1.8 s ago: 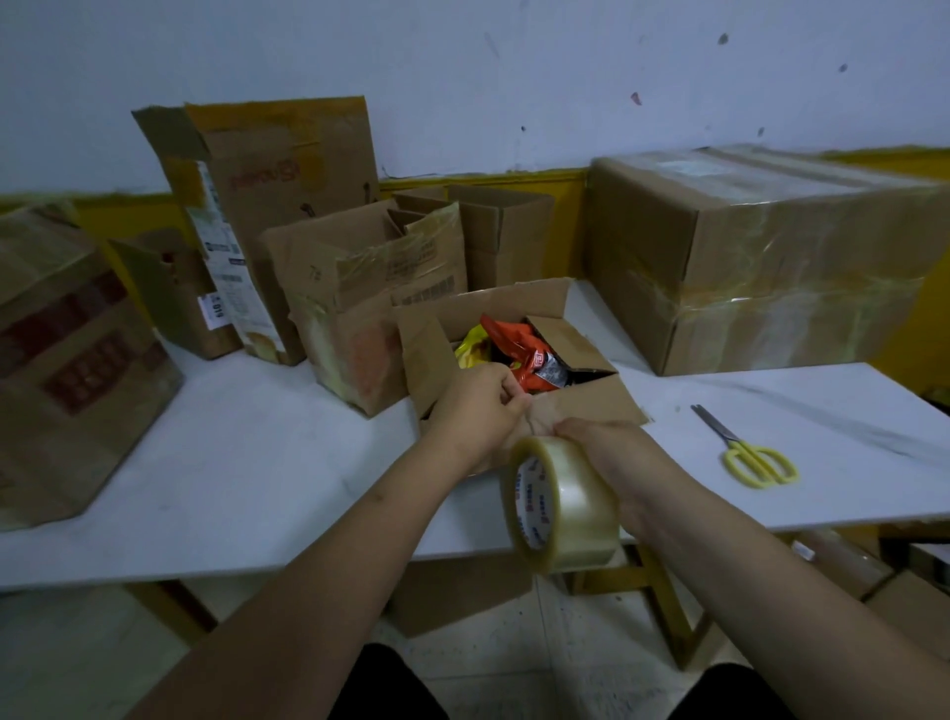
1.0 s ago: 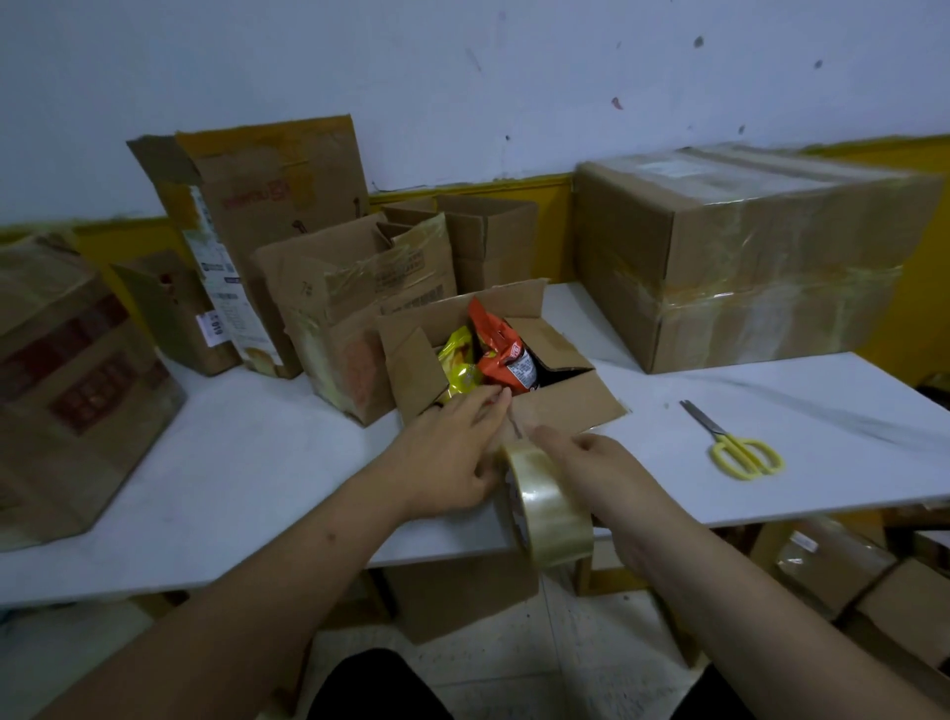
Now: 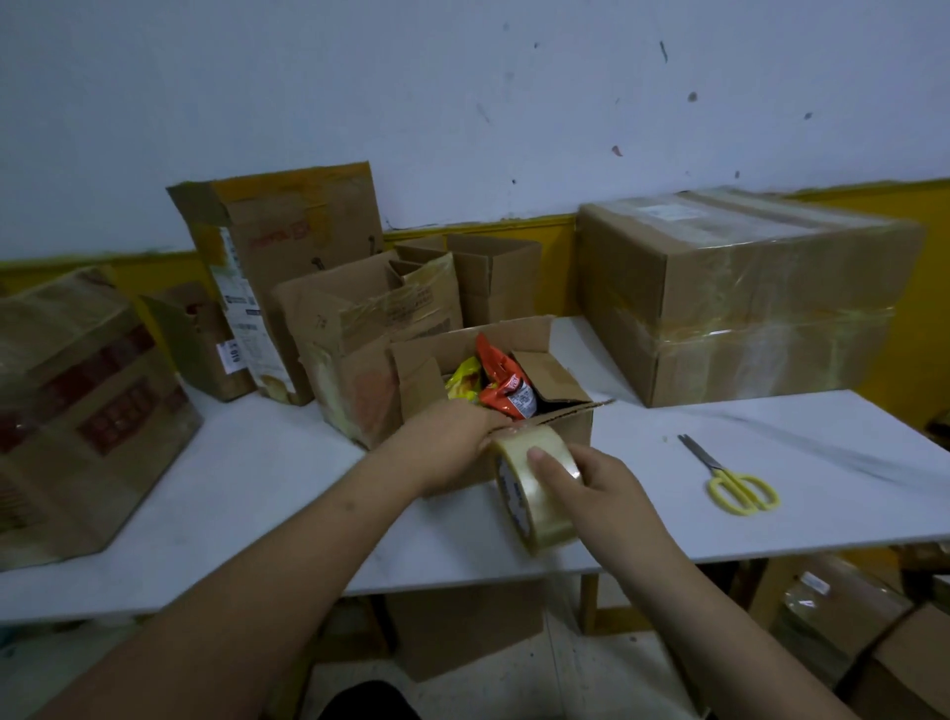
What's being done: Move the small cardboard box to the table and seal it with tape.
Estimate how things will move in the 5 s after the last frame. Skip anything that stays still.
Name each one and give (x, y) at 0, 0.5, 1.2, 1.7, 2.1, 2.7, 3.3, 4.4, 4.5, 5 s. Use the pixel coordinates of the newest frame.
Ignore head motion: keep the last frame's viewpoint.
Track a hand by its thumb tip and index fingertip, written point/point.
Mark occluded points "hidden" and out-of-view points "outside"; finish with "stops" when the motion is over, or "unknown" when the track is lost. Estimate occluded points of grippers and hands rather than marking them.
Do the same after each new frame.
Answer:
roll of clear packing tape: (536, 487) (528, 457) (531, 477) (523, 475) (522, 470) (522, 470) (542, 474) (546, 481) (545, 479) (545, 493)
yellow-handled scissors: (729, 480) (729, 480) (729, 480) (729, 480) (694, 439) (636, 374) (460, 325) (554, 406) (546, 406) (560, 417)
left hand: (503, 428)/(522, 418) (539, 394)/(512, 416) (509, 367)/(495, 396) (521, 385)/(505, 398) (502, 417)/(501, 391) (467, 394)/(446, 402) (524, 415)/(484, 422) (533, 418)/(526, 421) (529, 419)/(532, 417) (540, 432)/(527, 429)
right hand: (533, 444)/(524, 458) (532, 432)/(518, 431) (531, 421)/(534, 467) (510, 397)/(517, 410) (685, 428)/(703, 446) (631, 387)/(640, 402) (461, 336)/(467, 327) (545, 408)/(561, 429) (539, 413)/(557, 431) (562, 421)/(564, 432)

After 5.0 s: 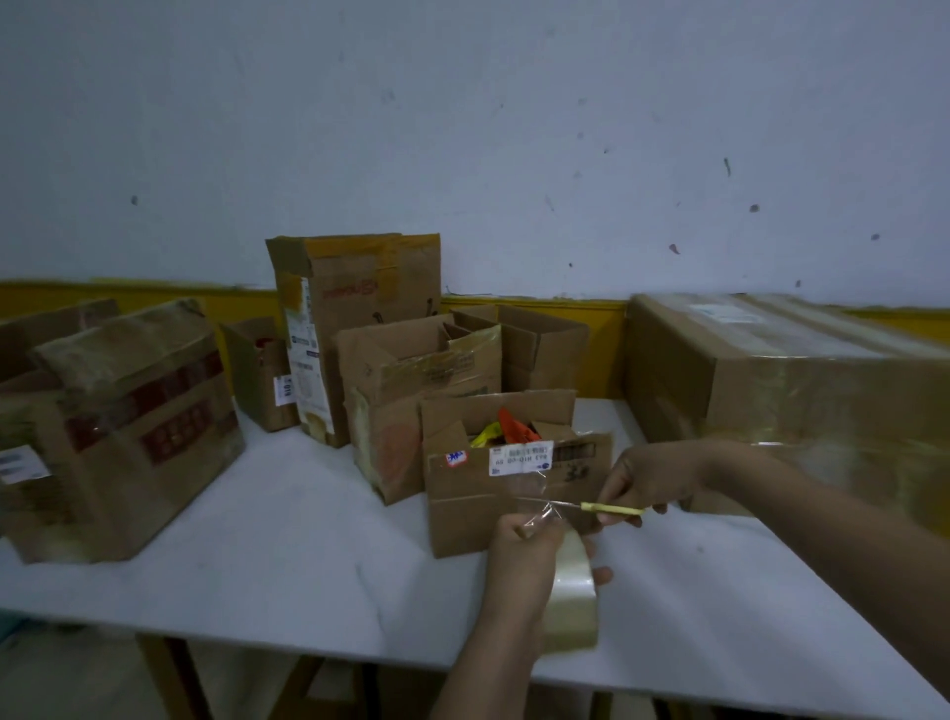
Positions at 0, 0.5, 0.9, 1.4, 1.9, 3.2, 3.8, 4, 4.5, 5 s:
small cardboard box with white label: (511, 472) (511, 472) (511, 472) (511, 472) (511, 472) (509, 475) (532, 518) stops
roll of clear packing tape: (566, 589) (533, 602) (528, 602) (475, 673) outside (473, 713) stops
yellow-handled scissors: (591, 508) (662, 548) (659, 537) stops
left hand: (567, 521)/(554, 515) (546, 537)/(542, 524) (548, 547)/(543, 526) (505, 586)/(470, 543) (474, 641)/(410, 600) (518, 471)/(494, 447) (525, 522)/(506, 499) (511, 540)/(491, 517) (538, 477)/(523, 480) (526, 481)/(501, 403)
right hand: (592, 512)/(593, 525) (656, 558)/(681, 553) (599, 505)/(607, 521) (493, 546)/(500, 554) (476, 606)/(489, 616) (509, 479)/(524, 441) (539, 522)/(543, 493) (564, 535)/(557, 500) (534, 498)/(534, 492) (536, 481)/(572, 398)

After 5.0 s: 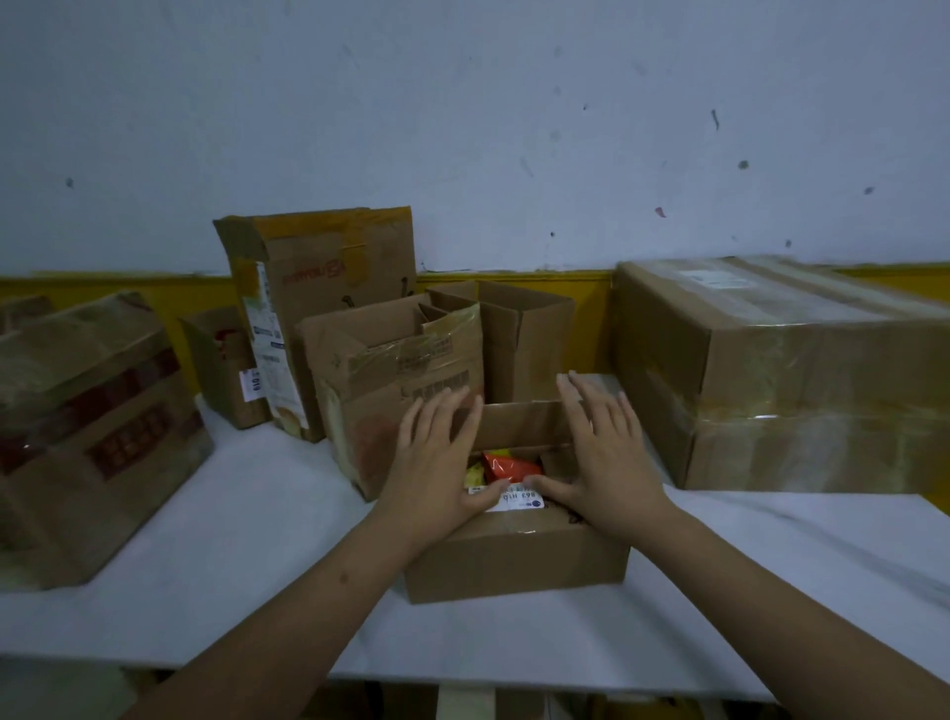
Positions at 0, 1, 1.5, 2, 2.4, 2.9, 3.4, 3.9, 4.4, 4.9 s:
roll of clear packing tape: (466, 704) (466, 704) (466, 704) (466, 704) outside outside (468, 501) (490, 439) (515, 429) (502, 428)
left hand: (511, 474)/(481, 390) (503, 548)/(519, 467) (507, 523)/(512, 462) (402, 636)/(380, 645) (479, 696)/(472, 675) (470, 665)/(469, 692) (527, 438)/(515, 418) (550, 391)/(535, 401) (509, 377)/(520, 398) (487, 370)/(499, 388)
right hand: (522, 473)/(557, 381) (548, 453)/(535, 435) (551, 453)/(551, 426) (523, 597)/(525, 601) (468, 640)/(441, 616) (452, 654)/(442, 660) (556, 420)/(567, 438) (583, 422)/(583, 437) (608, 423)/(602, 438) (615, 410)/(607, 426)

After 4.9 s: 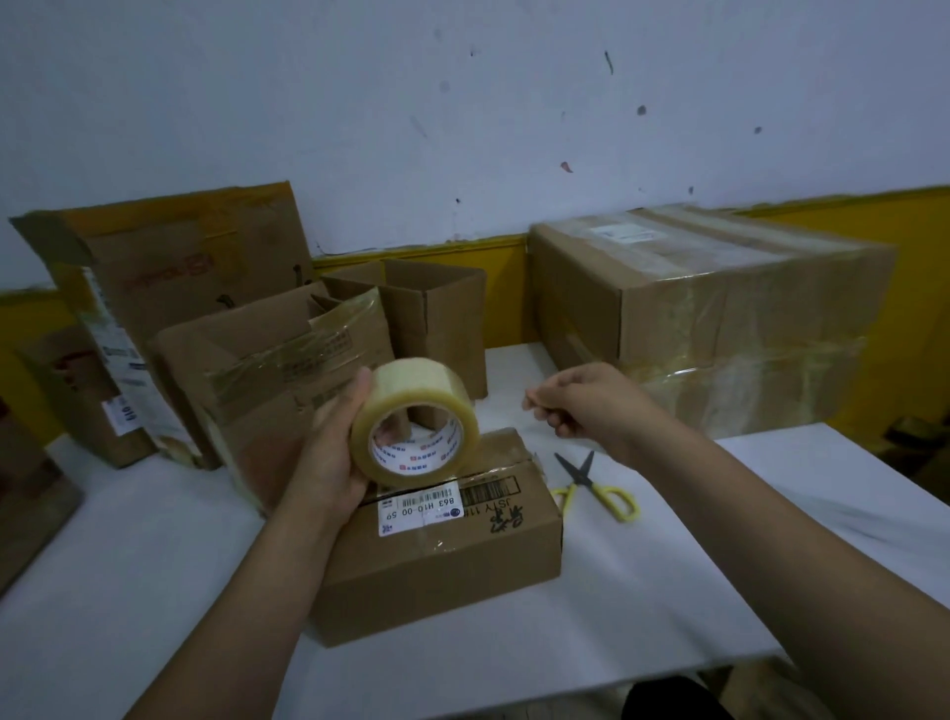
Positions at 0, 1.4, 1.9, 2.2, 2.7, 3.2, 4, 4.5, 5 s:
small cardboard box with white label: (441, 534) (443, 544) (438, 538) (436, 537) (429, 539) (422, 535) (406, 545) (417, 500) (427, 484)
roll of clear packing tape: (414, 428) (452, 446) (361, 463) (354, 457) (358, 452) (253, 462) (267, 557) (352, 574) (385, 560)
left hand: (378, 370)/(402, 385) (424, 383)/(443, 417) (421, 411)/(360, 424) (352, 408)/(361, 437) (297, 424)/(339, 422) (298, 385)/(264, 429) (310, 503)/(275, 523) (362, 507)/(370, 522) (398, 485)/(394, 507)
right hand: (532, 390)/(527, 408) (502, 432)/(498, 444) (508, 426)/(511, 434) (505, 421)/(509, 431) (467, 399)/(466, 397) (452, 435)/(440, 411) (383, 468)/(417, 416) (359, 482)/(413, 425) (555, 472)/(596, 465)

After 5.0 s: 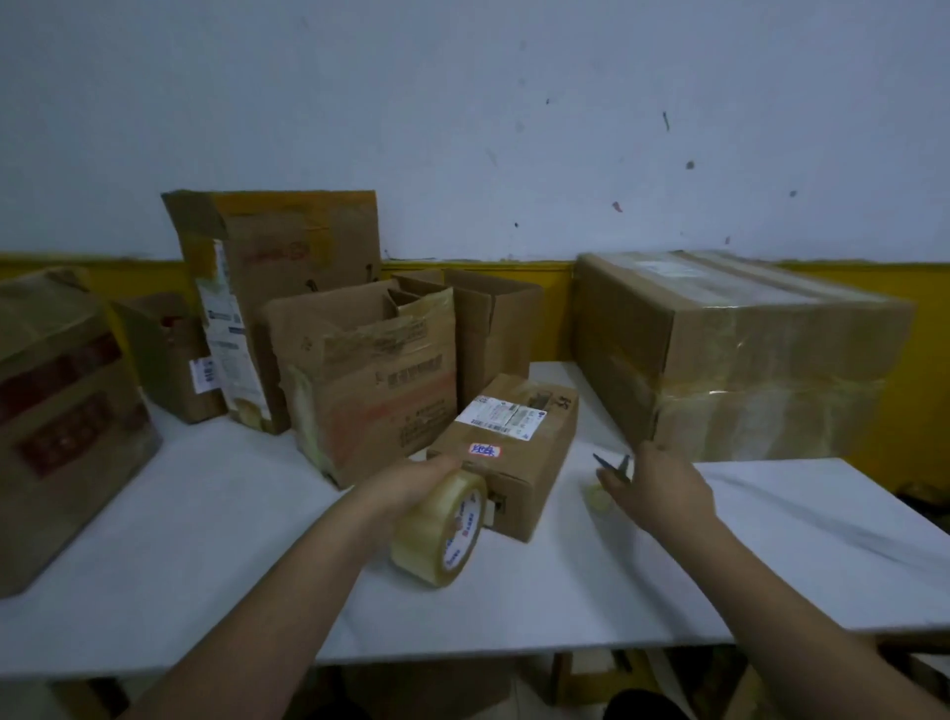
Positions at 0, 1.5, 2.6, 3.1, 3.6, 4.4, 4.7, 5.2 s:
roll of clear packing tape: (439, 527) (486, 555) (495, 552) (472, 567) (418, 563) (401, 553) (284, 589) outside
yellow-handled scissors: (613, 480) (494, 383) (554, 485) (562, 486) (518, 516) (527, 541) stops
left hand: (470, 454)/(458, 477) (509, 475)/(527, 490) (515, 482)/(533, 502) (503, 500)/(512, 515) (444, 497)/(445, 494) (416, 498)/(425, 479) (321, 510)/(266, 466) (166, 647)/(82, 636)
right hand: (600, 465)/(636, 465) (494, 380)/(485, 393) (540, 474)/(559, 531) (555, 494)/(569, 522) (526, 527)/(540, 523) (403, 464)/(436, 483) (322, 484)/(338, 507) (200, 557)/(237, 563)

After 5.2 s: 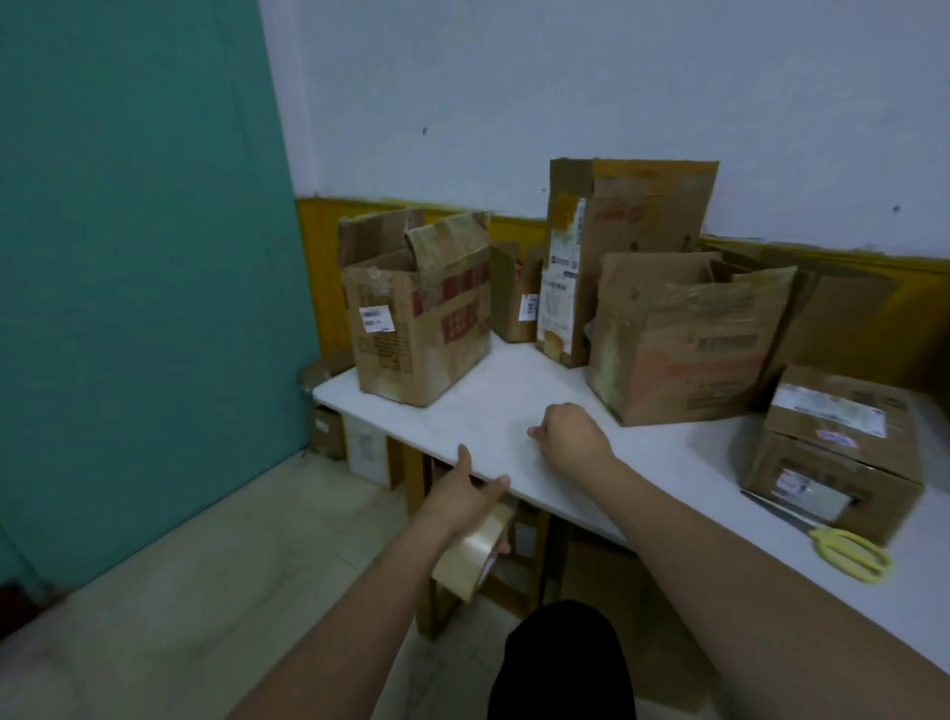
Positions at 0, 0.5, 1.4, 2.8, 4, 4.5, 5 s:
small cardboard box with white label: (833, 456) (833, 456) (841, 443) outside (644, 440) stops
roll of clear packing tape: (473, 549) (496, 540) hidden hidden (523, 513) (485, 548) (491, 430)
left hand: (510, 467)/(460, 441) (498, 463)/(444, 419) (816, 424)/(812, 426) (919, 356)/(887, 213) (485, 425)/(471, 455) (505, 482)/(506, 500) (542, 378)/(535, 391)
right hand: (529, 424)/(547, 440) (548, 435)/(577, 429) (837, 441)/(832, 405) outside (629, 360)/(627, 359) (484, 463)/(480, 468) (551, 368)/(541, 369)

